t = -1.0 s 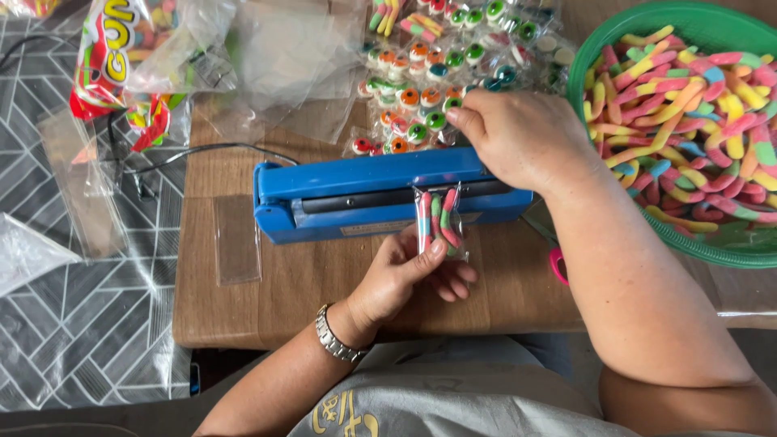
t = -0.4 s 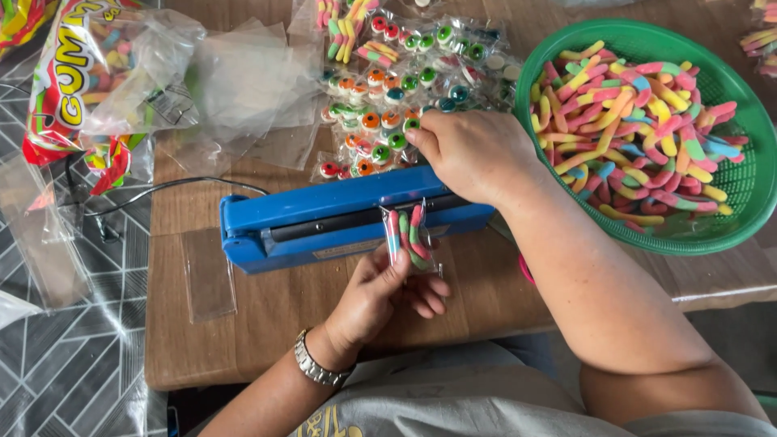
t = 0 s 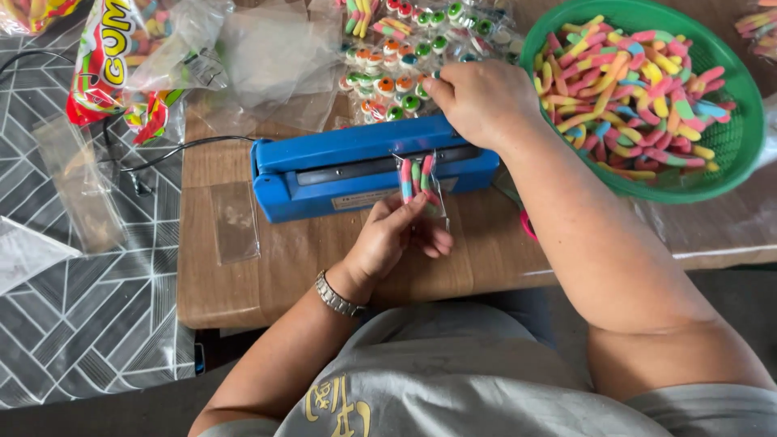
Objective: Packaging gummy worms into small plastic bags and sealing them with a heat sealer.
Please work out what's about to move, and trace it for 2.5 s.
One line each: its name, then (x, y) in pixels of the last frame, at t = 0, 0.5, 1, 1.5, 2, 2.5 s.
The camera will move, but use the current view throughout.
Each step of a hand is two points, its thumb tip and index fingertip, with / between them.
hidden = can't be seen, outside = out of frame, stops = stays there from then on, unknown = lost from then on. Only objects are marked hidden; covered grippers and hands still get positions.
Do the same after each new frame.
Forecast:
blue heat sealer's lever arm: (379, 141) (384, 126) (394, 115) (405, 101) stops
right hand: (426, 79)/(453, 100) (445, 46)/(483, 79) unknown

